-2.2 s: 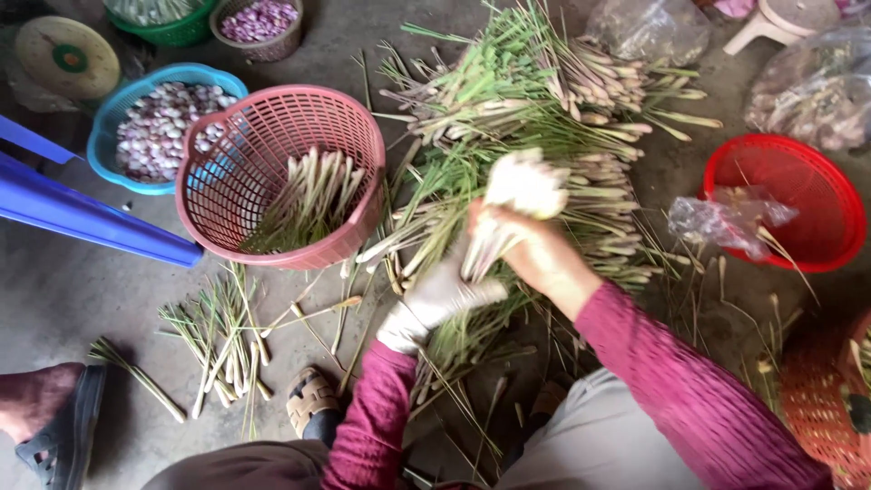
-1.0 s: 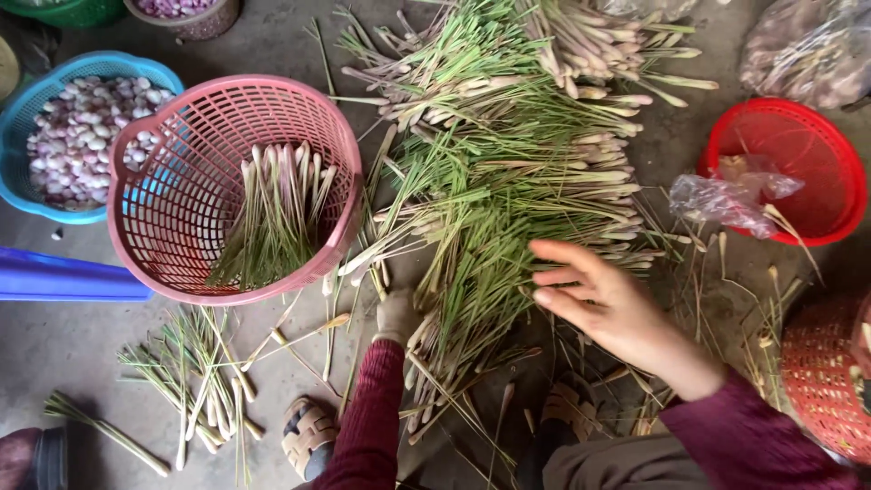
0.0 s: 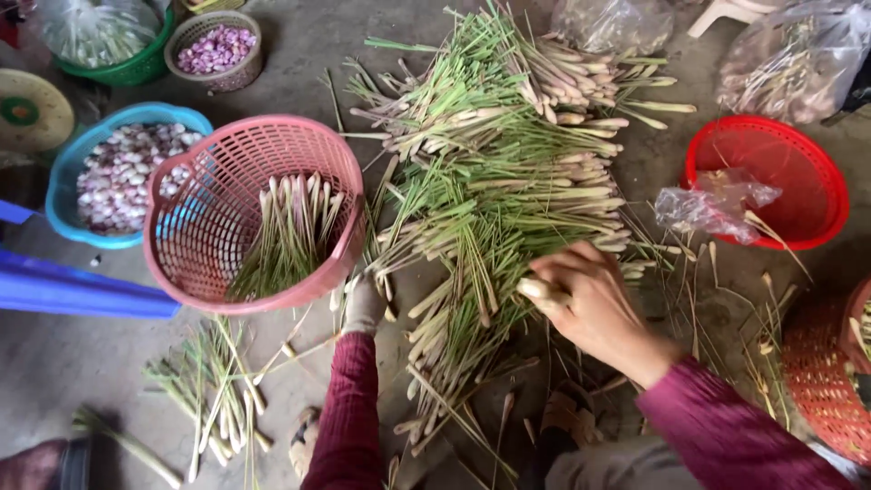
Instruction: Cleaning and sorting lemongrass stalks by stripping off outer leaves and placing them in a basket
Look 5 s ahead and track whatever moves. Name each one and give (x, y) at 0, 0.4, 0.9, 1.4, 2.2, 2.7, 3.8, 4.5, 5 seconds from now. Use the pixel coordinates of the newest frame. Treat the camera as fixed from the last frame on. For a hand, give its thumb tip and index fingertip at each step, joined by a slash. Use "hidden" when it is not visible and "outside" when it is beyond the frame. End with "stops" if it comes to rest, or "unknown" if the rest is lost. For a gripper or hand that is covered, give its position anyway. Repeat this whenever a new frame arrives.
lemongrass bunch: (542, 293) (553, 297) (514, 309) (494, 279) (484, 279) (476, 293) (622, 258) (581, 263) (550, 291)
left hand: (379, 282)/(377, 269) (375, 291)/(369, 283) (415, 315)/(422, 305) (424, 269)/(438, 263) (428, 291)/(429, 264) (412, 247)/(409, 246) (392, 297)/(403, 279) (270, 328)/(279, 333) (356, 286)/(351, 285)
right hand: (527, 285)/(543, 296) (541, 295)/(540, 298) (516, 303)/(498, 291) (477, 294)/(470, 282) (495, 294)/(484, 282) (483, 296)/(480, 277) (590, 284)/(598, 251) (558, 289)/(568, 260) (538, 312)/(544, 278)

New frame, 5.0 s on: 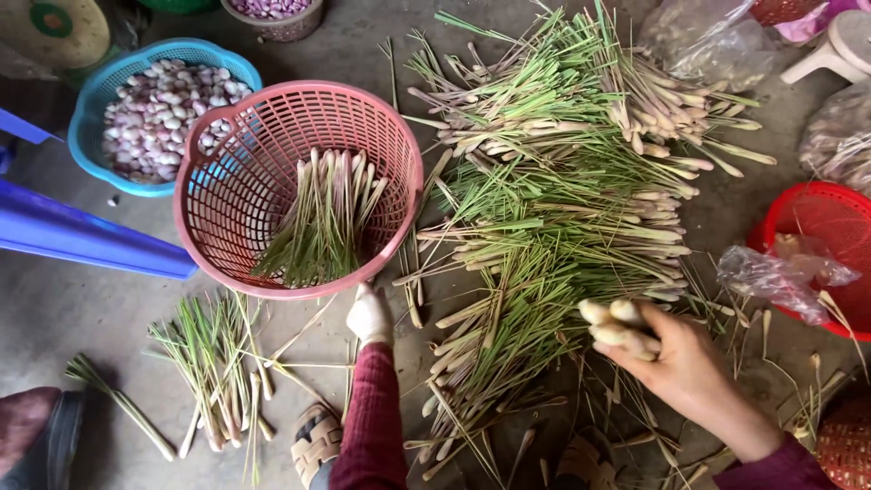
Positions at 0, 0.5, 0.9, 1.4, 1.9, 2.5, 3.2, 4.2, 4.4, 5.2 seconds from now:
lemongrass bunch: (623, 331) (616, 324) (591, 447) outside (615, 489) (624, 354) (295, 229) (358, 227) stops
left hand: (379, 291)/(374, 289) (392, 305)/(387, 313) (438, 366)/(409, 382) (479, 367)/(473, 342) (507, 383)/(488, 381) (570, 372)/(546, 319) (303, 220)/(267, 178) (449, 340)/(430, 328) (458, 356)/(442, 338) (471, 295)/(456, 284)
right hand: (609, 354)/(614, 314) (588, 339)/(596, 312) (508, 358)/(507, 332) (486, 356)/(501, 343) (534, 368)/(533, 343) (599, 252)/(574, 240) (618, 285)/(616, 235) (532, 313)/(521, 296) (526, 317)/(515, 302) (476, 323)/(491, 326)

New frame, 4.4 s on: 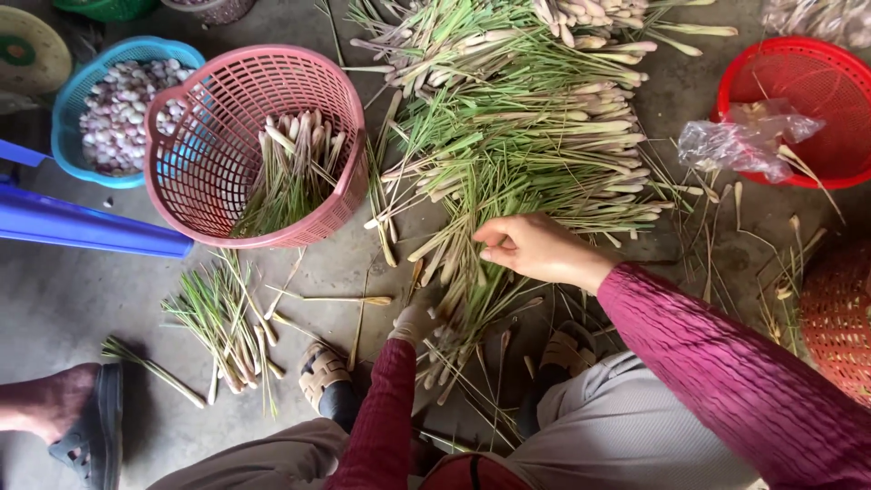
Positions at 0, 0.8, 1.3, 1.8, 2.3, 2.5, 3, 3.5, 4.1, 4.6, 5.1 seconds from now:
lemongrass bunch: hidden (444, 242) (452, 263) (514, 192) (563, 229) (552, 237) (548, 201) (598, 162) (485, 200) (416, 281) (417, 296)
left hand: (454, 315)/(439, 300) (434, 239)/(419, 230) (417, 226)/(419, 188) (300, 261)/(308, 267) (431, 276)/(432, 277) (449, 261)/(447, 259) (456, 231)/(456, 209) (436, 276)/(434, 274) (481, 305)/(468, 302) (413, 302)/(404, 281) (397, 278)/(397, 266)
right hand: (486, 253)/(478, 243) (437, 264)/(454, 267) (439, 252)/(437, 251) (518, 216)/(519, 201) (553, 247)/(538, 237) (545, 248)/(534, 232) (537, 229)/(522, 204) (567, 169)/(555, 164) (481, 209)/(471, 206) (415, 308)/(402, 283) (411, 298)/(424, 289)

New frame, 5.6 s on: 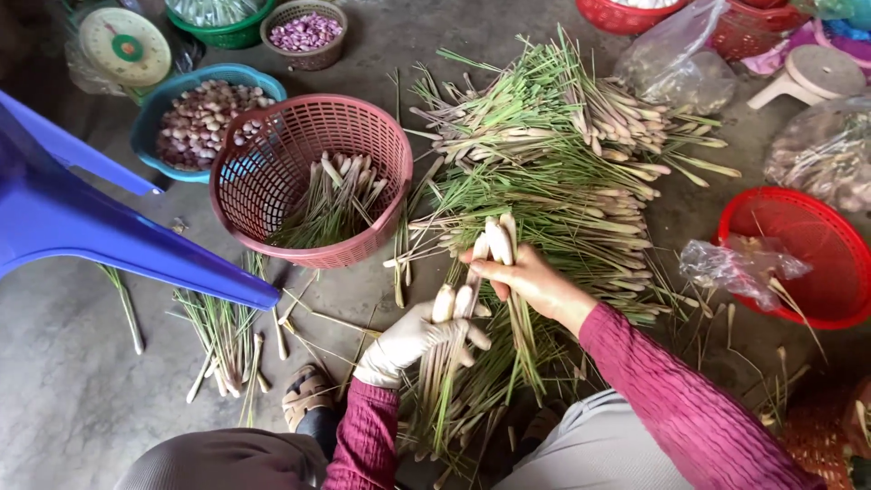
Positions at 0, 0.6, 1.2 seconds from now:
left hand: (466, 325)/(477, 318) (474, 304)/(469, 307) (461, 309)/(464, 300)
right hand: (470, 266)/(462, 254) (465, 282)/(470, 277) (486, 278)/(494, 288)

